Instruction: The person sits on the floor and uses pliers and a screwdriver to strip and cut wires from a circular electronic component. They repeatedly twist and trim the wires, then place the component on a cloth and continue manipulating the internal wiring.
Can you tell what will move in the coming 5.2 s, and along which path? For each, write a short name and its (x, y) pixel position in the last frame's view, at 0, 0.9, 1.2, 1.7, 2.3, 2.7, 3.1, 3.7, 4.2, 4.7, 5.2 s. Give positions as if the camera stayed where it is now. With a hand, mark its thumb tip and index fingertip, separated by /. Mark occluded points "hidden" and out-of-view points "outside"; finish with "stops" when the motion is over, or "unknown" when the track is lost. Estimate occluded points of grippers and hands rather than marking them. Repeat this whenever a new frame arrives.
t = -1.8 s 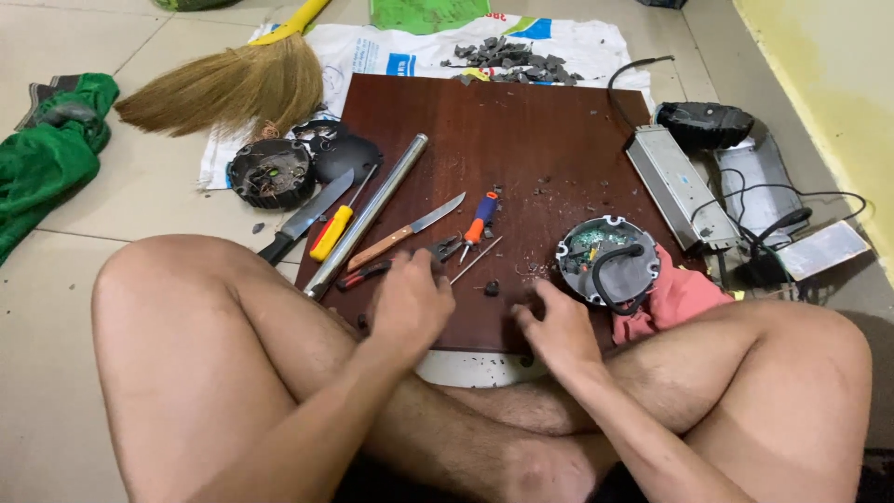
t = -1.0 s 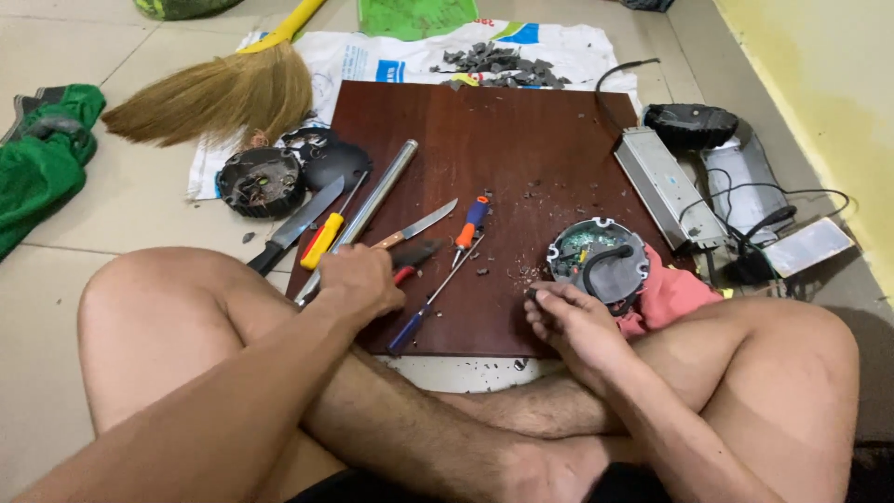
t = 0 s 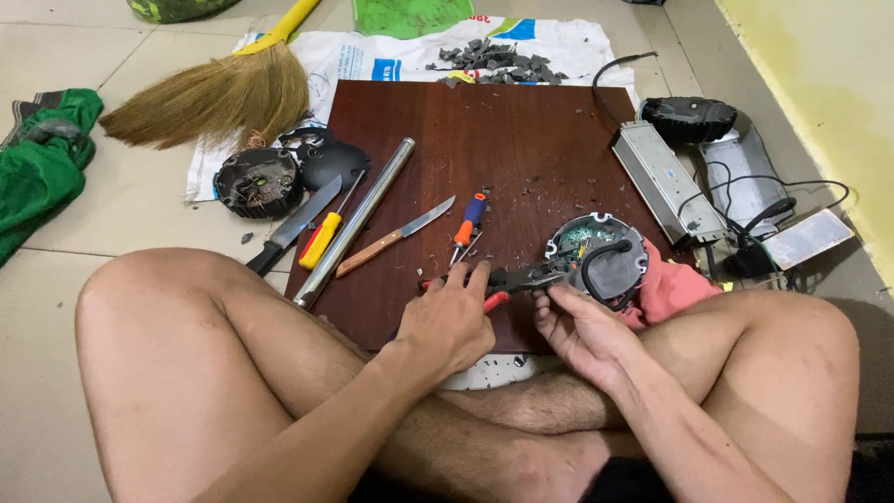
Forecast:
red and black handled pliers: (503, 286) (502, 290) (505, 291) (515, 264) (549, 282) (543, 276) (521, 287) (379, 269) (386, 272) stops
small black component with copper coil: (548, 281) (549, 280) (548, 280) hidden hidden hidden (555, 278) (534, 293) (538, 295) (538, 295) (524, 294)
left hand: (471, 319)/(481, 267) (475, 321)/(473, 280) (480, 324)/(472, 298) (509, 291)/(486, 287) (530, 322)/(515, 314) (523, 314)/(508, 298) (489, 319)/(485, 301) (427, 273)/(409, 256) (531, 296)/(522, 292) (527, 296)/(530, 299) (516, 296)/(509, 305)
right hand: (555, 285)/(557, 285) (552, 287)/(552, 283) (551, 285)/(553, 282) (508, 362)/(493, 318) (475, 381)/(455, 350) (463, 361)/(481, 311) (559, 283)/(553, 279) (542, 295)/(537, 286) (539, 294)/(532, 293) (546, 293)/(538, 294) (532, 298)/(532, 299)

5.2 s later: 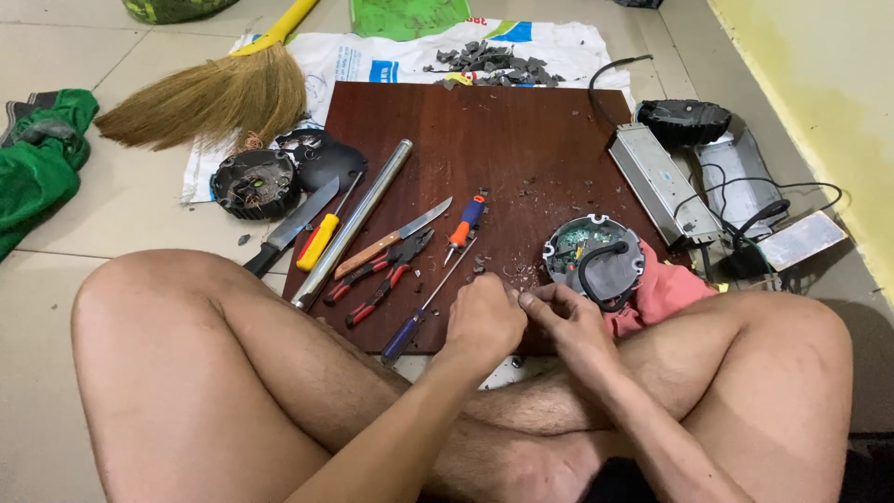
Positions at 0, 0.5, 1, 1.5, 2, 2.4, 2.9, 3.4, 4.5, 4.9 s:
small black component with copper coil: (518, 295) (521, 303) (548, 296) (539, 293) (525, 296) (534, 294) (534, 297) (536, 294) (494, 294) (498, 301)
left hand: (510, 296)/(503, 306) (509, 305)/(515, 318) (500, 308)/(506, 318) (534, 298)/(525, 304) (509, 304)/(513, 319) (515, 294)/(513, 311) (523, 296)/(531, 322) (527, 297)/(530, 321) (463, 285)/(464, 291) (359, 243)/(379, 252)
right hand: (527, 299)/(526, 300) (528, 299)/(521, 302) (558, 300)/(541, 312) (544, 291)/(533, 292) (523, 296)/(521, 313) (539, 292)/(530, 317) (544, 291)/(540, 296) (538, 286)/(526, 312) (541, 294)/(537, 302) (497, 313)/(499, 305)

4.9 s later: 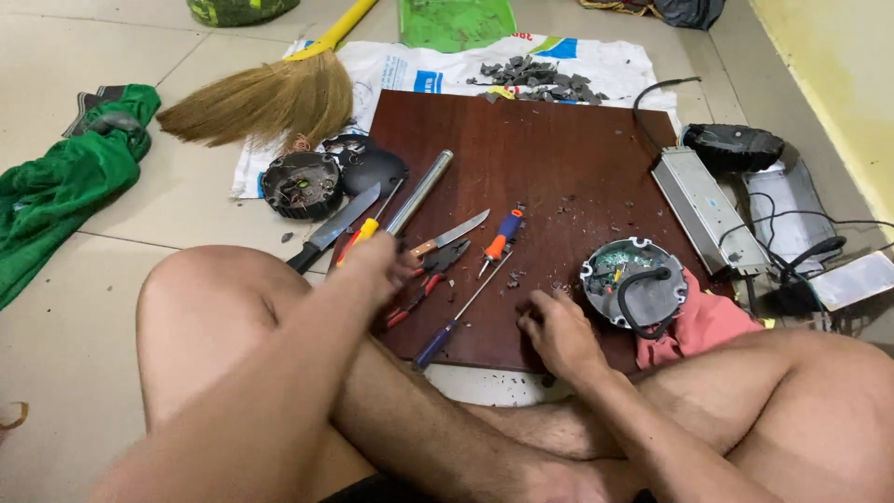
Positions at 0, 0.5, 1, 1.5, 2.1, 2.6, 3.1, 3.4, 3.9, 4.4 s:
small black component with copper coil: (527, 310) (533, 319) (533, 325) (522, 327) (489, 296) (518, 326) (477, 294) (475, 294) (514, 320) (490, 300)
thin copper wire strand: hidden hidden hidden hidden (535, 298) (531, 298) (526, 297) (523, 293) (524, 332) (560, 295)
left hand: (391, 245)/(409, 255) (525, 316)/(511, 286) (525, 332)/(520, 318) (517, 330)/(514, 317) (482, 300)/(479, 300) (510, 324)/(509, 320) (470, 298)/(470, 294) (471, 298)/(468, 287) (506, 322)/(503, 309) (483, 304)/(481, 296)
right hand: (524, 322)/(526, 314) (544, 314)/(536, 314) (542, 315)/(533, 327) (524, 326)/(519, 319) (579, 305)/(574, 306) (522, 333)/(519, 318) (585, 302)/(581, 300) (637, 289)/(628, 294) (538, 318)/(543, 300) (663, 280)/(671, 290)

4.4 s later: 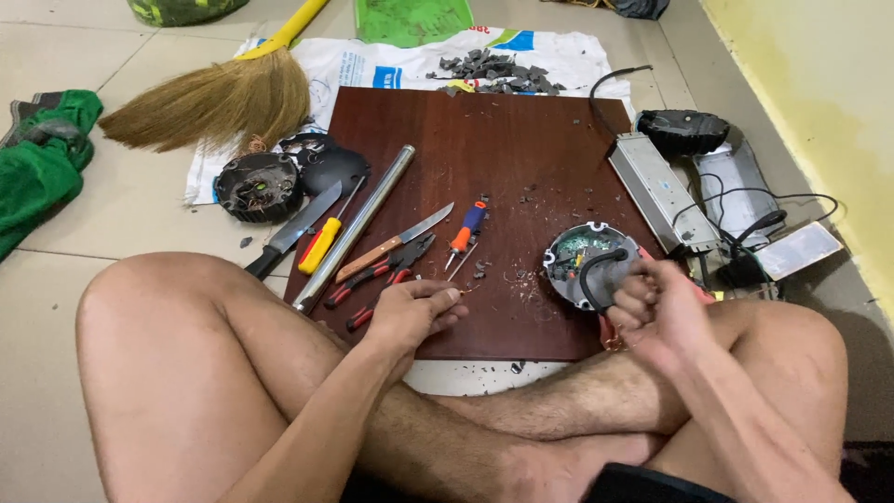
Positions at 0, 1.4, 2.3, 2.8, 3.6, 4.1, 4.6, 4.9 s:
small black component with copper coil: (461, 293) (469, 300) (459, 299) (444, 293) (474, 314) (472, 321) (475, 340) (482, 338)
thin copper wire strand: (528, 284) (490, 306) (507, 294) (526, 293) (492, 312) (494, 312) (495, 306) (496, 303)
left hand: (453, 297)/(452, 290) (467, 308)/(464, 294) (452, 302)/(449, 296) (436, 291)/(433, 281) (459, 316)/(467, 309) (465, 325)/(468, 317) (476, 346)/(474, 332) (478, 342)/(478, 333)
right hand: (625, 263)/(633, 272) (508, 314)/(502, 329) (559, 294)/(559, 300) (649, 272)/(648, 281) (510, 314)/(502, 319) (520, 307)/(515, 299) (484, 341)/(479, 341) (494, 338)/(488, 347)

